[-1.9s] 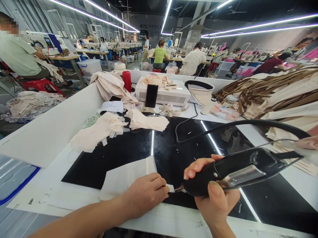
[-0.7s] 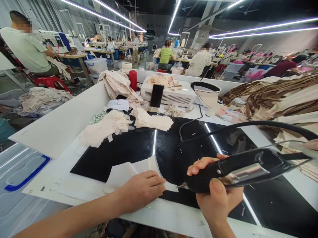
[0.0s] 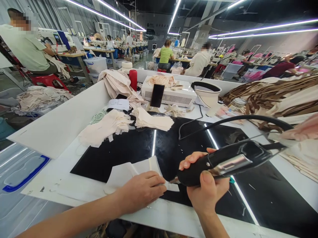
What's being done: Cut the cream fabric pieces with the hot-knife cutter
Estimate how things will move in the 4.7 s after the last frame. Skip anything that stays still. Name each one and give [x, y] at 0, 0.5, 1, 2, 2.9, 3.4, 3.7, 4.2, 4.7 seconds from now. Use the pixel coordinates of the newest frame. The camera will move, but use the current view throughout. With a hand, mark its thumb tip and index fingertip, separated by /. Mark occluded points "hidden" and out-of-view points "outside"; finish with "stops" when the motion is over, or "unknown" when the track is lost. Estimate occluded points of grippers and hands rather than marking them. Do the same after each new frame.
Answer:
black hot-knife cutter: [224, 163] [230, 166] [235, 170] [239, 175] [237, 174] [233, 171] [229, 158] [213, 152] [208, 150]
cream fabric piece: [138, 175] [138, 175] [137, 175] [137, 174] [138, 174] [136, 173] [146, 169] [141, 187] [139, 186]
left hand: [164, 191]/[167, 191] [163, 191]/[167, 190] [163, 191]/[167, 190] [163, 191]/[167, 189] [162, 191]/[166, 188] [160, 188]/[164, 185] [150, 176]/[153, 176] [158, 179]/[165, 170] [158, 184]/[165, 172]
right hand: [202, 168]/[209, 152] [208, 167]/[214, 153] [214, 174]/[218, 156] [217, 179]/[222, 160] [216, 178]/[221, 160] [212, 173]/[220, 157] [210, 159]/[219, 147] [197, 154]/[204, 145] [191, 153]/[199, 142]

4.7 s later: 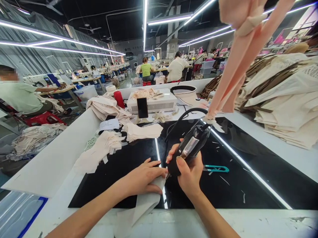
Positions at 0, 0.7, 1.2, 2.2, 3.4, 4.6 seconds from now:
black hot-knife cutter: [189, 149] [187, 147] [183, 150] [189, 152] [190, 150] [201, 169]
cream fabric piece: [143, 204] [143, 203] [143, 204] [144, 205] [153, 196] [150, 197]
left hand: [162, 196]/[166, 181] [161, 196]/[165, 181] [161, 195]/[167, 179] [162, 192]/[165, 182] [156, 193]/[155, 191] [155, 179]/[155, 179]
right hand: [175, 155]/[181, 143] [174, 155]/[180, 143] [170, 157]/[173, 150] [175, 158]/[180, 147] [169, 164]/[178, 147] [183, 175]/[187, 159]

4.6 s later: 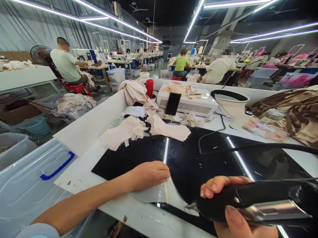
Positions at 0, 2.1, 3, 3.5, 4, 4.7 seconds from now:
black hot-knife cutter: [261, 205] [219, 161] [225, 167] [220, 166] [221, 169] [268, 206]
cream fabric piece: [159, 192] hidden [159, 197] [158, 197] [159, 197] [152, 187]
right hand: [227, 198]/[233, 180] [197, 158]/[206, 150] [199, 163]/[209, 155] [196, 163]/[206, 156] [199, 167]/[209, 160] [224, 193]/[237, 180]

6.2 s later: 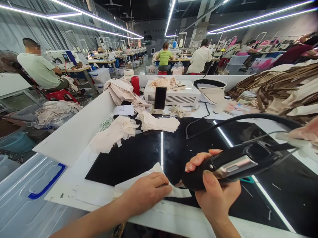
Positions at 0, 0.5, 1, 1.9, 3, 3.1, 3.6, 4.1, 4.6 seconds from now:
black hot-knife cutter: [229, 165] [225, 163] [222, 159] [210, 161] [212, 163] [212, 163] [210, 163] [223, 149] [254, 133]
cream fabric piece: [149, 182] [149, 182] [149, 182] [150, 183] [151, 183] [151, 183] [151, 183] [156, 186] [158, 187]
left hand: [168, 192]/[171, 192] [167, 191]/[171, 192] [167, 189]/[171, 190] [151, 165]/[153, 167] [164, 183]/[165, 183] [167, 187]/[167, 189] [165, 188]/[165, 190] [165, 178]/[165, 177] [168, 168]/[166, 173]
right hand: [201, 167]/[210, 154] [199, 163]/[207, 152] [196, 159]/[204, 149] [188, 161]/[197, 150] [189, 162]/[200, 151] [189, 162]/[199, 152] [187, 162]/[197, 152] [193, 159]/[204, 147] [196, 188]/[184, 185]

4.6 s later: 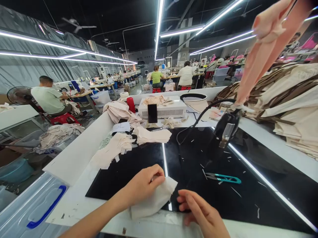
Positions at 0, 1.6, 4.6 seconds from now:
cream fabric piece: [154, 197] [148, 179] [127, 165]
left hand: [163, 178]/[162, 183] [148, 160]/[144, 169] [124, 147]/[125, 154]
right hand: [187, 193]/[179, 194] [151, 171]/[149, 177] [144, 171]/[149, 156]

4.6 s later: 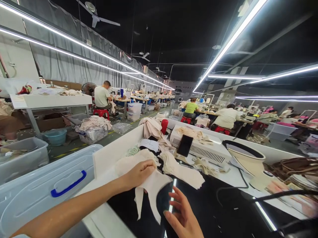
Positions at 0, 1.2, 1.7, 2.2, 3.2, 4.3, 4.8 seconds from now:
cream fabric piece: [152, 188] outside outside outside outside outside outside
left hand: [155, 167]/[153, 174] [198, 223]/[186, 227] [199, 228]/[183, 230] [199, 234]/[181, 234] outside unknown

